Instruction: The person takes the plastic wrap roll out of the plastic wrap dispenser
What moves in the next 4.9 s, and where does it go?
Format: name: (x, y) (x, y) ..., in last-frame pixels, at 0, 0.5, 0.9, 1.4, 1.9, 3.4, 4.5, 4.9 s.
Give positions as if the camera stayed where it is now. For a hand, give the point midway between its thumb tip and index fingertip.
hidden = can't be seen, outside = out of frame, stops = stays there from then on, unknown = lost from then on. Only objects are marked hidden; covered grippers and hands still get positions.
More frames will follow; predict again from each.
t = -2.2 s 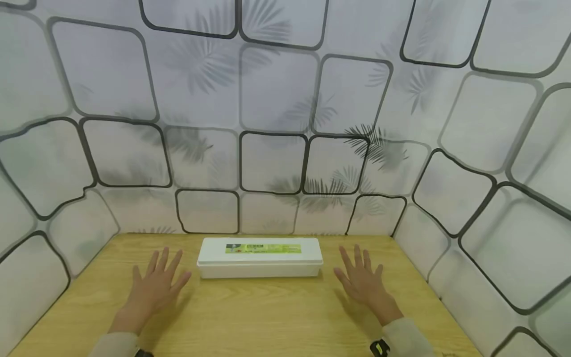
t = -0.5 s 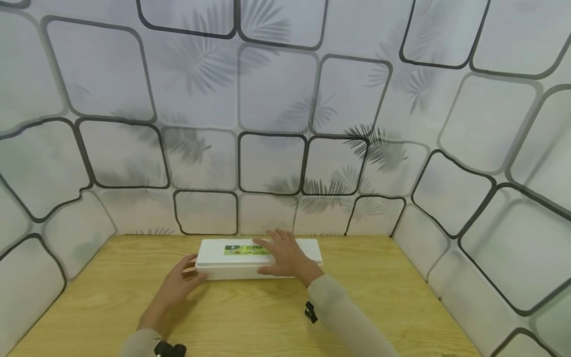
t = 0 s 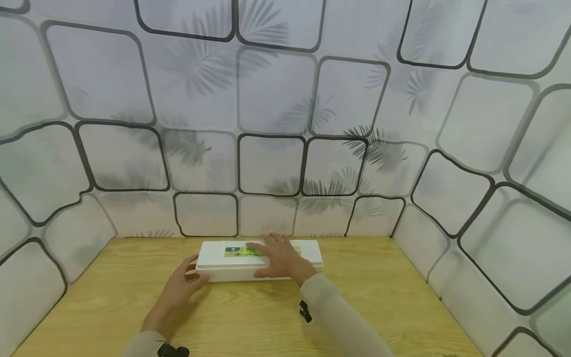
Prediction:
white dispenser lid with green label: (260, 253) (260, 253) (260, 251) (268, 242) (281, 239) (329, 240) (355, 246) (364, 248)
left hand: (206, 265) (206, 264) (208, 261) (211, 256) stops
right hand: (250, 260) (251, 259) (249, 257) (258, 247) (271, 244) (317, 241) (343, 244) (351, 246)

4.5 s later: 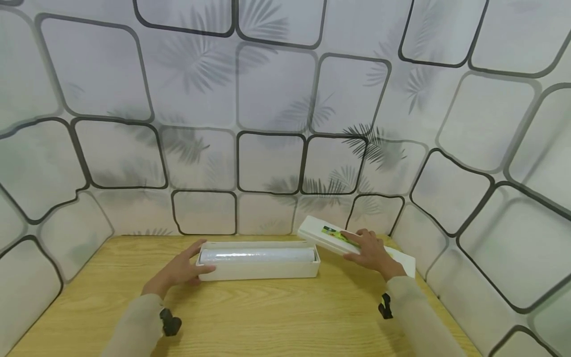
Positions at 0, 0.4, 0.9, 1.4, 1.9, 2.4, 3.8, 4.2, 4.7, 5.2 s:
white dispenser lid with green label: (354, 245) (364, 247) (372, 253) (377, 258) (379, 261) (384, 264) (388, 273) stops
right hand: (342, 243) (351, 245) (358, 250) (362, 254) (365, 257) (369, 258) (340, 245) (315, 242) (301, 241) (293, 246)

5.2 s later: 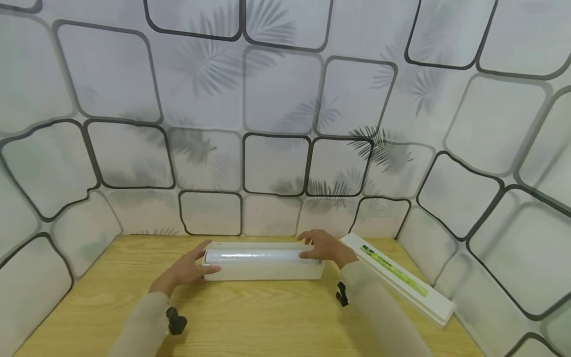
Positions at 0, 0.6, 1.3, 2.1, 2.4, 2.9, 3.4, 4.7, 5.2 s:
plastic wrap roll: (262, 256) (262, 256) (262, 256) (261, 256) (262, 256) (261, 256) (261, 255) (268, 247) (285, 246)
right hand: (298, 248) (293, 254) (290, 255) (283, 255) (282, 256) (280, 255) (280, 253) (291, 243) (305, 244)

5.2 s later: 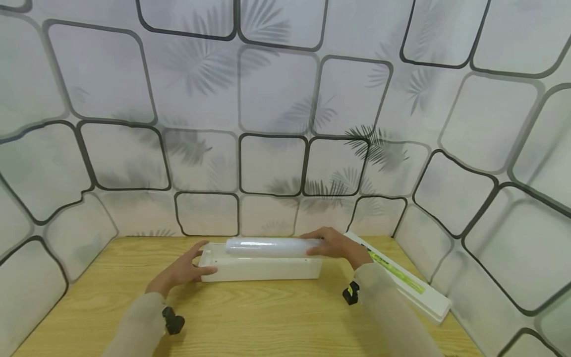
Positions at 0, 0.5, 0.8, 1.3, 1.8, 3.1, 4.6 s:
plastic wrap roll: (282, 247) (305, 248) (315, 251) (318, 258) (316, 268) (309, 290) (309, 290)
right hand: (302, 244) (324, 246) (334, 250) (339, 257) (338, 265) (328, 284) (327, 275)

